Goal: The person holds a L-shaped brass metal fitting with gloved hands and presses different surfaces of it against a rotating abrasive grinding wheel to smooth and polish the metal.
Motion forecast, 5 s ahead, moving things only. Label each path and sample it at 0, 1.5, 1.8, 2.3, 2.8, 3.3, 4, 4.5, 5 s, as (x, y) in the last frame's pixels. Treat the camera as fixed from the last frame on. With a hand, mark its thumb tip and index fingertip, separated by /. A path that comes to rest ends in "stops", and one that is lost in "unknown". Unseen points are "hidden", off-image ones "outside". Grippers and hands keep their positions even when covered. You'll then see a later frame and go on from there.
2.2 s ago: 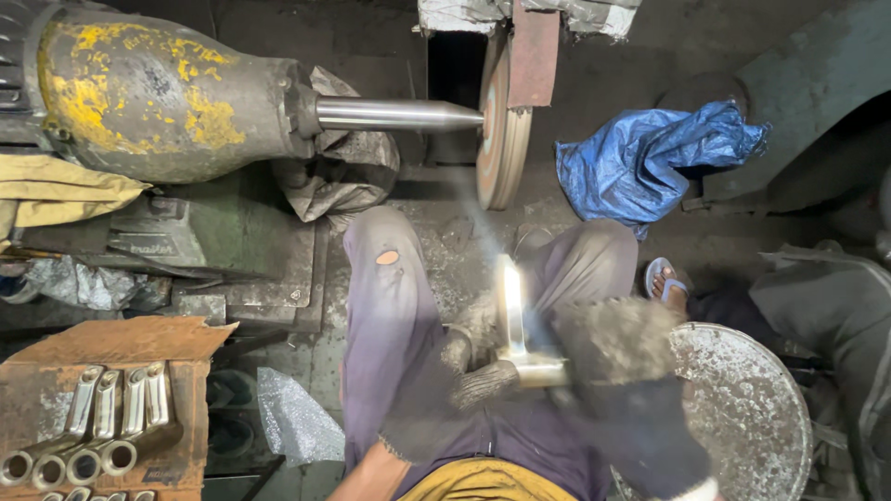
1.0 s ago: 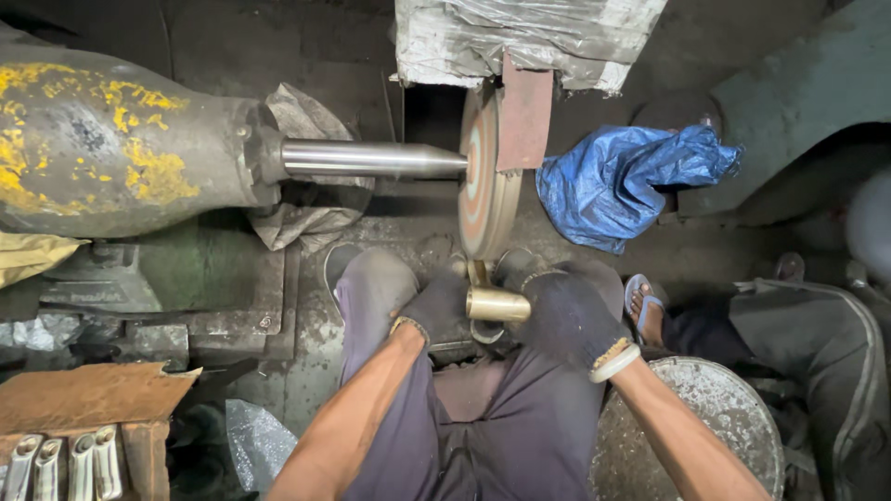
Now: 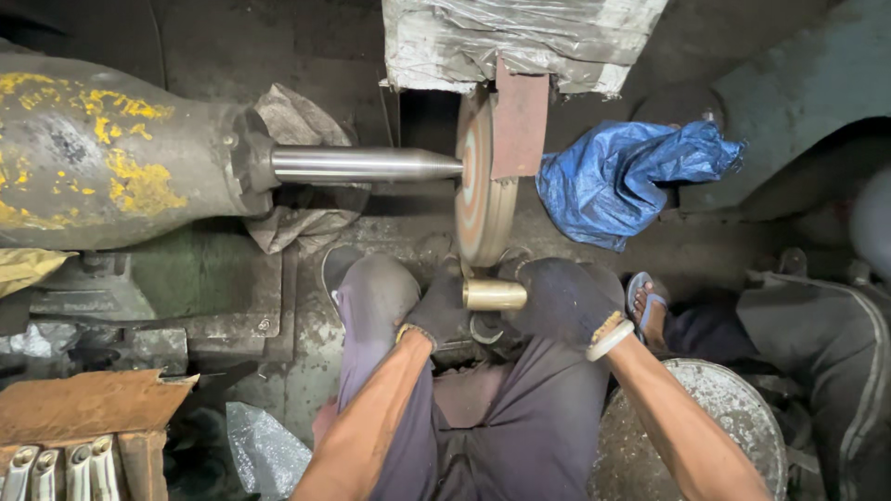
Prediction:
L-shaped brass fitting: (487, 292) (517, 433) (496, 446) (489, 428) (469, 335) (472, 283) (470, 283) (474, 296) (506, 416)
left hand: (486, 292)/(479, 269) (439, 430)/(485, 389) (463, 447)/(479, 396) (460, 440)/(488, 409) (440, 320)/(470, 326) (443, 258)/(462, 284) (442, 256)/(462, 274) (447, 265)/(472, 287) (468, 397)/(478, 366)
right hand: (507, 311)/(521, 290) (555, 469)/(547, 422) outside/(528, 477) (589, 419)/(582, 380) (548, 337)/(541, 312) (528, 281)/(528, 293) (526, 279)/(513, 292) (533, 298)/(524, 305) (599, 439)/(598, 412)

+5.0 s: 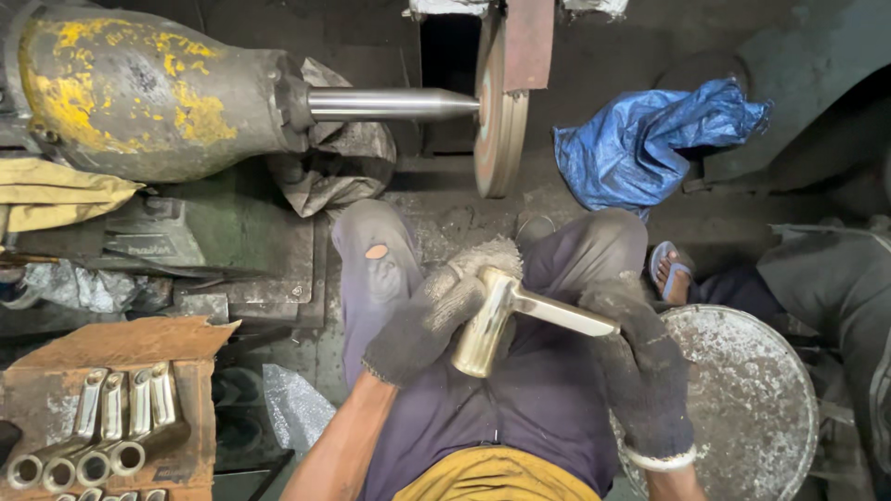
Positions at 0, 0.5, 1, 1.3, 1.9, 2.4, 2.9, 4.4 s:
L-shaped brass fitting: (512, 309) (522, 310) (466, 294) (373, 250) (439, 235) (467, 209) (458, 210) (486, 217)
small brown lump of polishing compound: (676, 359) (676, 359) (676, 359) (700, 353) (641, 294) (489, 216) (505, 194) (681, 364)
left hand: (476, 291)/(487, 270) (488, 292)/(512, 272) (492, 319)/(485, 274) (449, 291)/(438, 260) (444, 250)/(433, 233) (467, 217)/(457, 195) (462, 207)/(459, 196) (488, 235)/(480, 200)
right hand: (600, 324)/(599, 300) (613, 330)/(620, 300) (606, 324)/(592, 309) (697, 351)/(705, 348) (631, 304)/(623, 279) (483, 220)/(478, 231) (476, 209)/(466, 218) (544, 249)/(542, 218)

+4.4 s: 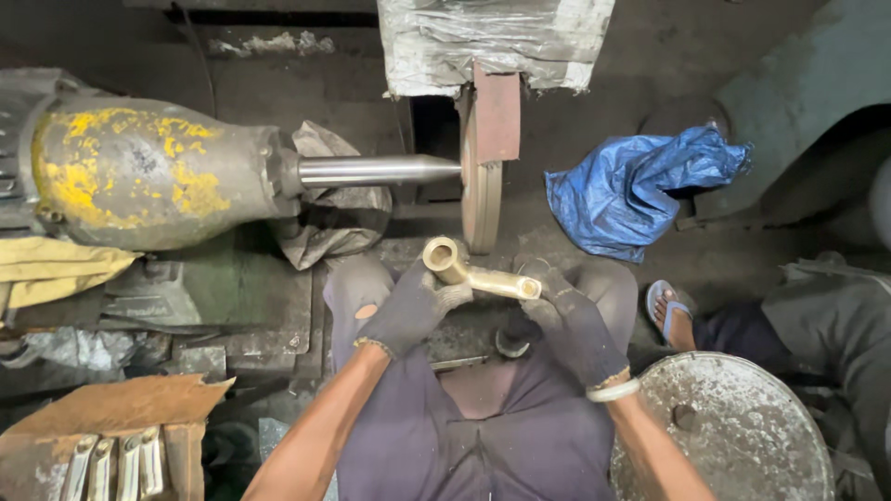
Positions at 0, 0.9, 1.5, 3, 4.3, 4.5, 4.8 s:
L-shaped brass fitting: (471, 274) (442, 262) (453, 263) (444, 256) (445, 254) (437, 257) (443, 298)
left hand: (473, 293)/(464, 257) (446, 279)/(440, 272) (453, 273)/(443, 246) (445, 268)/(431, 263) (447, 259)/(441, 248) (439, 262)/(433, 254) (430, 300)/(432, 262)
right hand: (529, 304)/(526, 273) (495, 281)/(491, 265) (508, 286)/(503, 278) (502, 273)/(494, 273) (496, 270)/(490, 282) (487, 270)/(483, 286) (489, 348)/(488, 324)

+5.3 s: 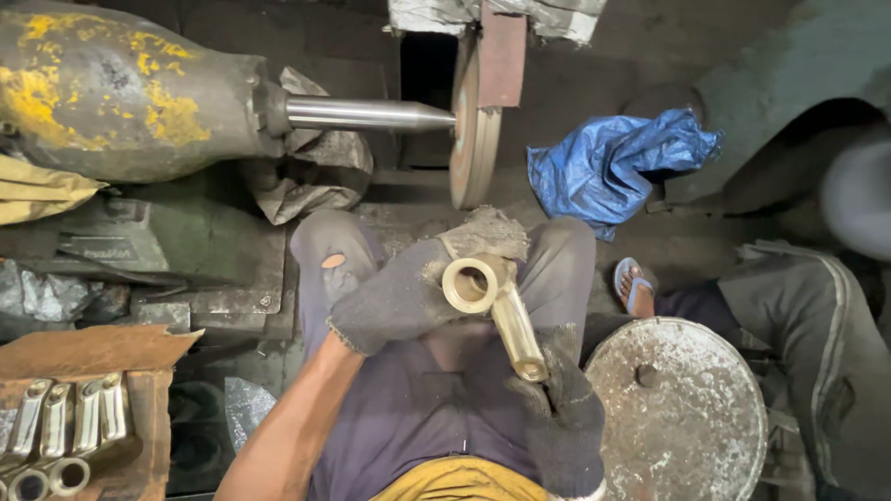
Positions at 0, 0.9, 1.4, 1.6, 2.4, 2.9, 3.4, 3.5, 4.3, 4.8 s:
L-shaped brass fitting: (498, 306) (462, 224) (439, 217) (425, 215) (431, 209) (443, 209) (434, 205) (433, 206) (438, 205) (439, 263)
left hand: (495, 327)/(516, 251) (453, 239)/(445, 227) (433, 235)/(424, 221) (421, 233)/(408, 214) (428, 216)/(422, 202) (441, 209)/(434, 194) (433, 207)/(419, 201) (432, 206)/(419, 209) (436, 203)/(431, 203) (422, 261)/(426, 209)
right hand: (518, 384)/(543, 352) (516, 243)/(515, 216) (493, 234)/(489, 219) (481, 234)/(479, 220) (487, 234)/(479, 229) (498, 235)/(491, 226) (491, 227)/(482, 226) (486, 228)/(478, 230) (490, 226)/(480, 231) (476, 336)/(483, 304)

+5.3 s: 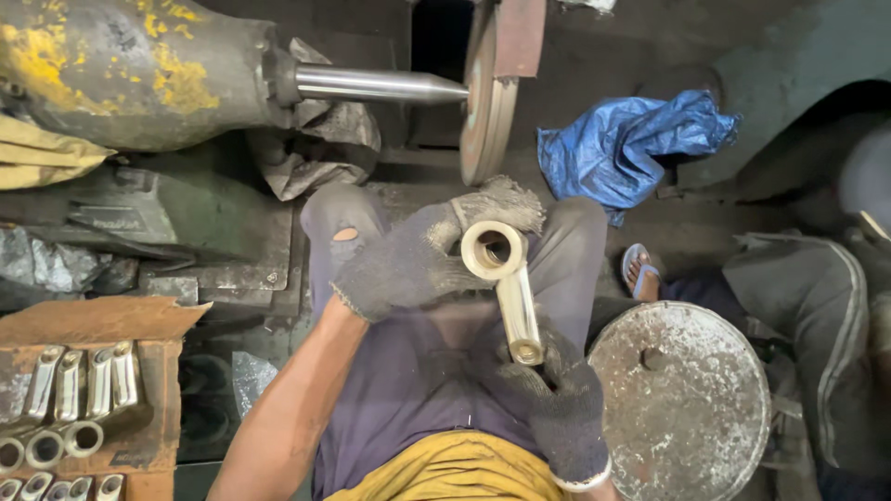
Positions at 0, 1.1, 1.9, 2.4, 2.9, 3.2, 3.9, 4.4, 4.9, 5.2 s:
L-shaped brass fitting: (507, 283) (459, 297) (446, 214) (442, 196) (444, 192) (453, 219) (445, 268) (439, 207) (429, 217) (428, 219)
left hand: (508, 278)/(531, 225) (467, 323)/(450, 283) (467, 220)/(446, 203) (463, 210)/(437, 194) (461, 202)/(448, 175) (451, 230)/(441, 230) (457, 299)/(444, 259) (447, 222)/(442, 201) (446, 238)/(441, 235) (433, 249)/(447, 240)
right hand: (509, 369)/(524, 328) (526, 272)/(516, 241) (481, 206)/(466, 196) (486, 202)/(469, 198) (483, 206)/(471, 203) (508, 236)/(492, 226) (520, 270)/(514, 231) (495, 219)/(487, 202) (485, 200)/(465, 197) (479, 202)/(464, 203)

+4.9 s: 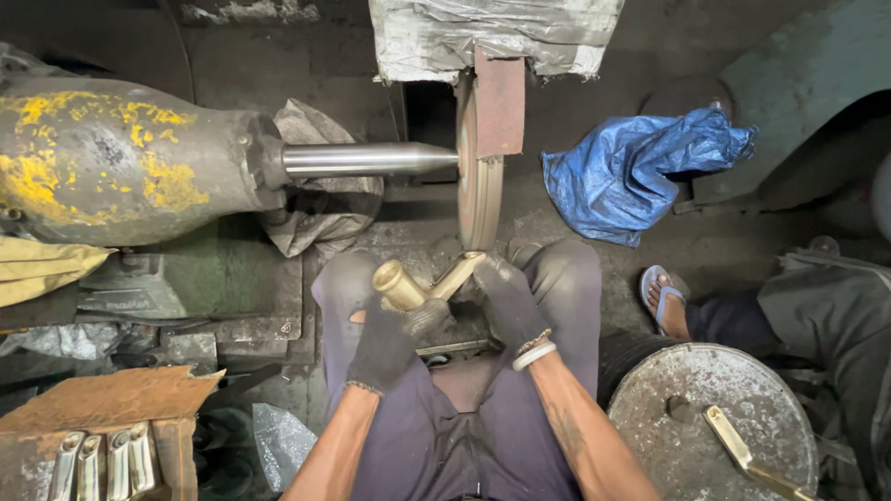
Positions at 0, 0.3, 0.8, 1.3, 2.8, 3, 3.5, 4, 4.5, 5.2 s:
L-shaped brass fitting: (425, 287) (424, 288) (532, 382) (538, 406) (527, 283) (524, 286) (538, 412) (526, 289) (512, 268) (509, 265)
left hand: (442, 311)/(437, 305) (431, 319)/(445, 309) (507, 442)/(517, 416) (453, 363)/(475, 337) (464, 266)/(471, 265) (466, 255)/(475, 273) (471, 350)/(496, 328) (464, 268)/(478, 264) (455, 255)/(462, 263) (448, 251)/(456, 262)
right hand: (481, 264)/(461, 259) (475, 266)/(461, 267) (499, 422)/(491, 400) (524, 400)/(532, 356) (512, 301)/(509, 280) (513, 302)/(509, 280) (532, 410)/(550, 368) (507, 315)/(524, 270) (495, 294)/(508, 244) (490, 279)/(500, 250)

